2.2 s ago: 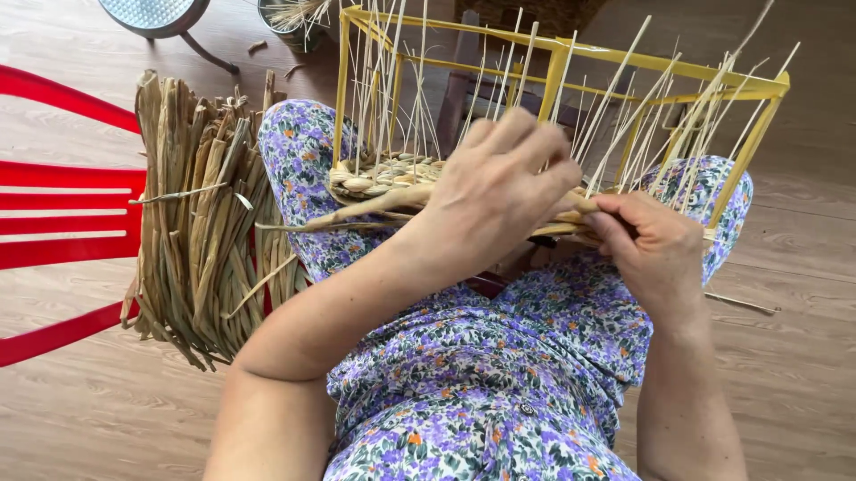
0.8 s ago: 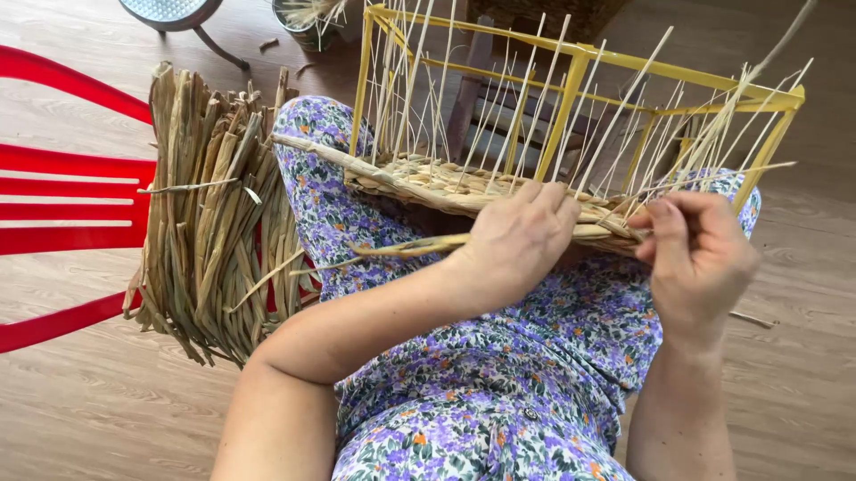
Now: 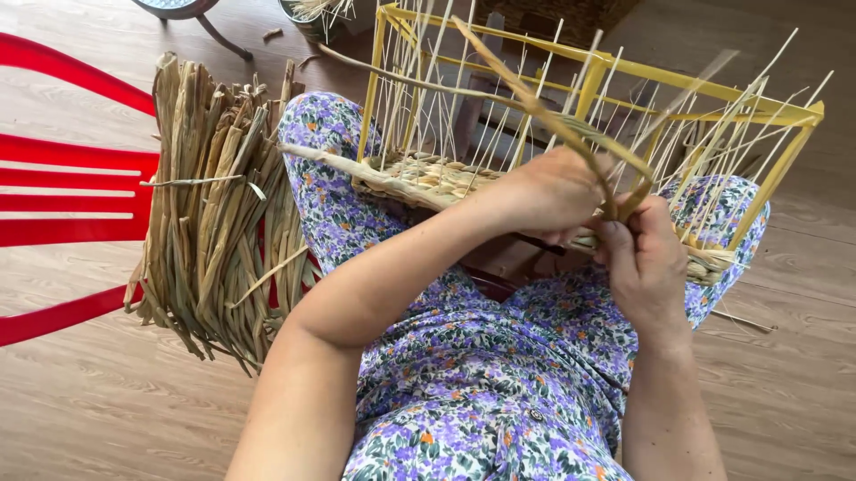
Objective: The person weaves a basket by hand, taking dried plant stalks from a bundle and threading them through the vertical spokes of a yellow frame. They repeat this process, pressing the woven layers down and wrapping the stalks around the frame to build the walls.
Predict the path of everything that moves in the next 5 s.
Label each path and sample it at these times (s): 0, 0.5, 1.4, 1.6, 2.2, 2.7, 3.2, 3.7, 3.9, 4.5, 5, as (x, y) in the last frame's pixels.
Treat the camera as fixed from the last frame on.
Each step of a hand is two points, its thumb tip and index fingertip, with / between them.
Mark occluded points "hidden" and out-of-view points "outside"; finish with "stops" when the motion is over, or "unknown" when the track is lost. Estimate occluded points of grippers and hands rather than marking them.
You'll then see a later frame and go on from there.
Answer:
left hand: (602, 190)/(592, 206) (587, 236)/(607, 161) (547, 212)/(530, 194) (577, 221)/(549, 211) (594, 229)/(598, 232) (507, 227)/(485, 215) (510, 227)/(520, 202) (463, 117)/(511, 174) (539, 178)/(554, 169) (552, 160)/(562, 135) (422, 186)/(440, 183)
right hand: (612, 217)/(615, 210) (586, 223)/(576, 198) (556, 219)/(558, 202) (574, 205)/(575, 197) (568, 211)/(568, 195) (567, 199)/(573, 196) (605, 212)/(600, 203) (561, 206)/(569, 193) (572, 201)/(593, 183) (556, 202)/(545, 196) (765, 232)/(766, 223)

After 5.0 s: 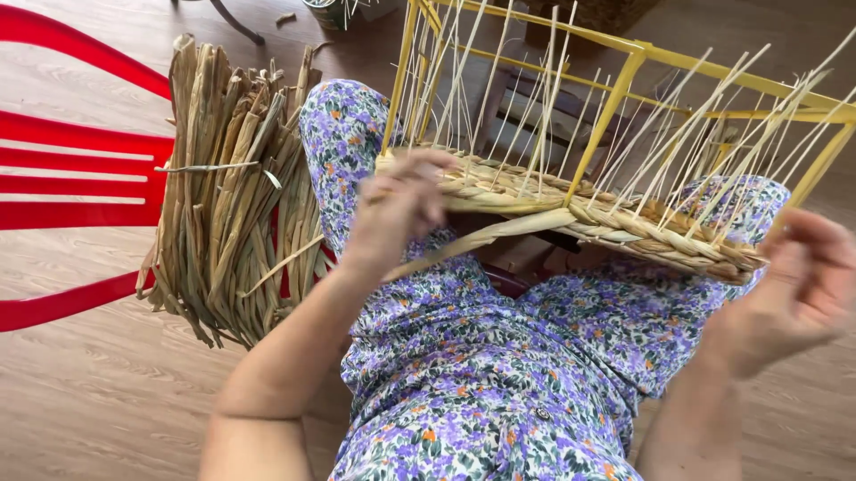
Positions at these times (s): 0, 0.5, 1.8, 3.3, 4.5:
yellow-framed woven basket: (602, 147) (622, 173) (634, 168) (626, 170) (599, 171)
left hand: (435, 179)/(454, 177) (419, 239)/(389, 174) (583, 262)/(563, 240) (507, 254)/(499, 226) (512, 236)/(509, 207)
right hand: (787, 235)/(789, 227) (806, 241)/(786, 232) (587, 218)/(590, 210) (553, 229)/(551, 209) (551, 229)/(540, 214)

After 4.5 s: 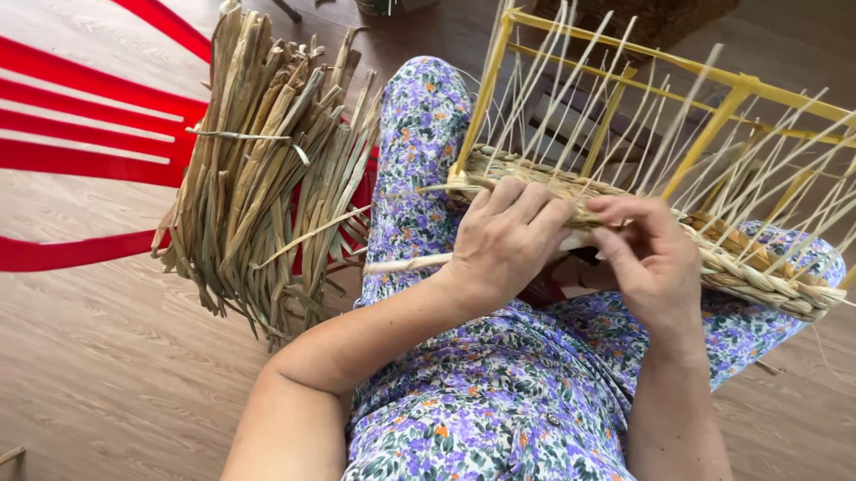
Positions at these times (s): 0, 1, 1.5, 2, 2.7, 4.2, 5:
dried plant stalk: hidden hidden (232, 109) (548, 218) (447, 216) (526, 249) (368, 175)
left hand: (565, 231)/(571, 200) (295, 44)/(294, 46) (397, 116)/(428, 73) (589, 232)/(597, 216) (582, 259)/(597, 218) (531, 207)/(538, 191) (520, 221)/(539, 196)
right hand: (603, 229)/(594, 213) (690, 249)/(683, 243) (650, 227)/(647, 206) (623, 255)/(631, 249) (624, 206)/(624, 204) (583, 211)/(576, 197) (625, 210)/(621, 200)

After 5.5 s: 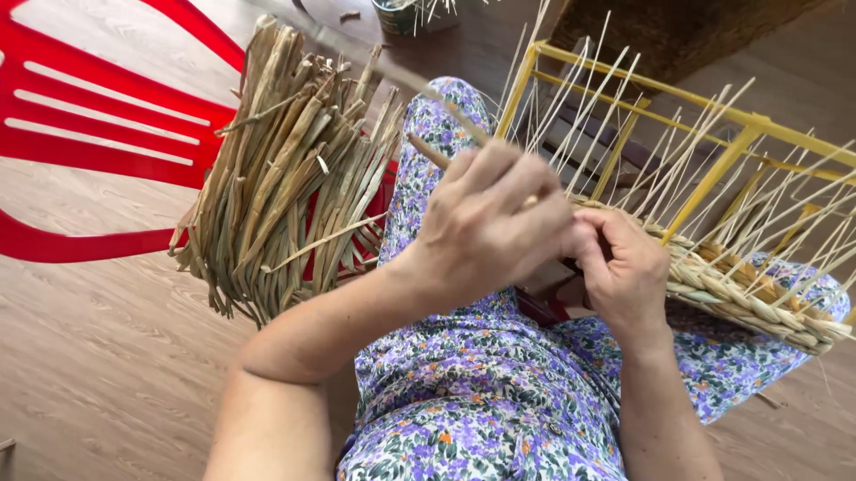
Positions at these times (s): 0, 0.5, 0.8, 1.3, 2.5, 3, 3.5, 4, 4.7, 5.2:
yellow-framed woven basket: (695, 207) (682, 213) (694, 202) (690, 202) (679, 193) stops
dried plant stalk: (435, 96) (483, 60) (494, 21) (490, 330) (352, 194) (376, 212) (377, 262) (365, 265) (447, 97) (591, 74)
left hand: (573, 236)/(556, 219) (544, 246)/(534, 229) (576, 201)/(580, 197) (566, 260)/(589, 230) (545, 195)/(524, 166) (540, 211)/(529, 203) (548, 238)/(558, 196) (516, 251)/(519, 195) (541, 208)/(514, 188) (549, 156)/(543, 172)
right hand: (572, 225)/(575, 210) (573, 212)/(571, 202) (588, 212)/(585, 197) (569, 206)/(563, 192) (551, 204)/(549, 197) (567, 205)/(568, 194) (551, 207)/(543, 190) (551, 200)/(558, 187) (536, 201)/(541, 191) (551, 191)/(549, 187)

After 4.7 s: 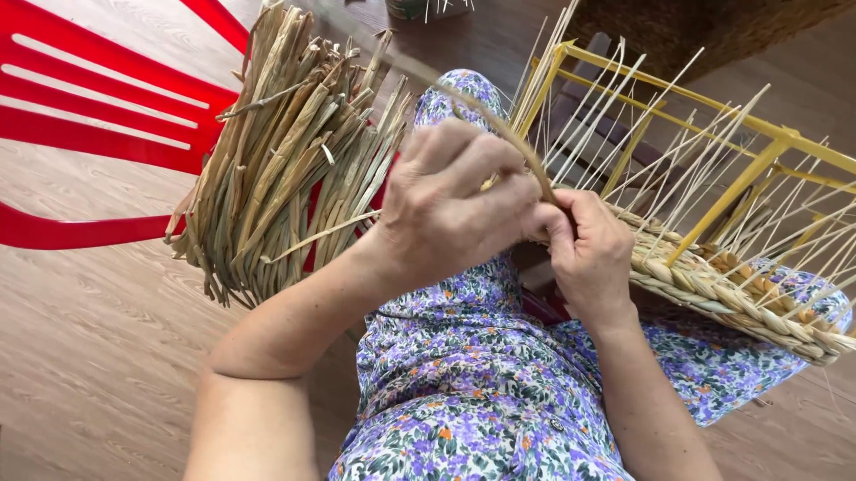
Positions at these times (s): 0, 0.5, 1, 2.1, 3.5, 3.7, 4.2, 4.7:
yellow-framed woven basket: (695, 207) (691, 206) (688, 199) (686, 202) (670, 197) (665, 197) stops
dried plant stalk: (461, 98) (606, 82) (668, 87) (421, 174) (458, 209) (448, 209) (318, 178) (544, 83)
left hand: (554, 215)/(527, 193) (562, 163)/(554, 178) (564, 189)/(551, 182) (506, 208)/(511, 190) (475, 189)/(466, 173) (457, 188)/(448, 160) (443, 207)/(443, 189) (492, 199)/(481, 178)
right hand: (545, 206)/(550, 197) (560, 197)/(558, 193) (568, 198)/(567, 187) (598, 184)/(593, 187) (530, 186)/(534, 182) (533, 183)/(537, 167) (506, 216)/(502, 180) (520, 183)/(528, 174)

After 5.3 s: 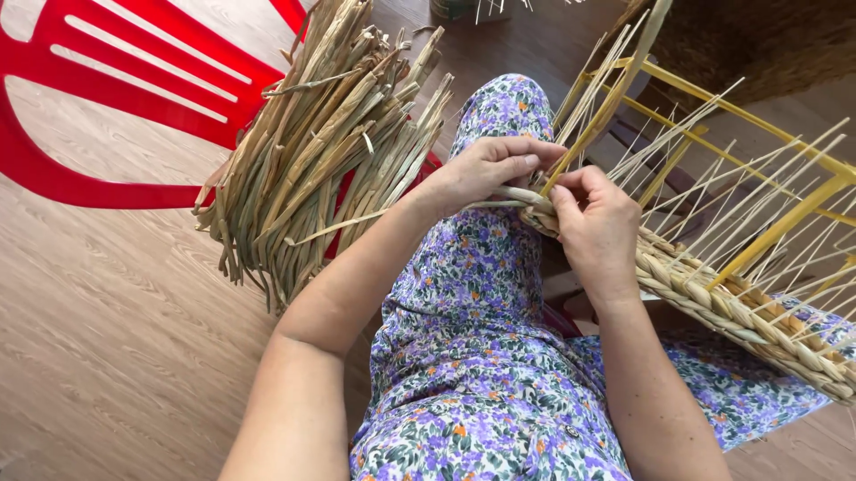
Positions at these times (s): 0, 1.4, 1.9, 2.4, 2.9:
yellow-framed woven basket: (716, 230) (715, 234) (717, 239) (766, 216) (759, 259)
dried plant stalk: (609, 104) (441, 136) (440, 129) (610, 236) (602, 376)
left hand: (537, 157)/(565, 150) (526, 183)/(510, 194) (529, 201)/(523, 184) (550, 108)/(546, 91) (620, 222)/(634, 184)
right hand: (557, 184)/(557, 182) (566, 198)/(567, 164) (543, 200)/(555, 177) (744, 317)/(777, 304) (797, 394)/(830, 380)

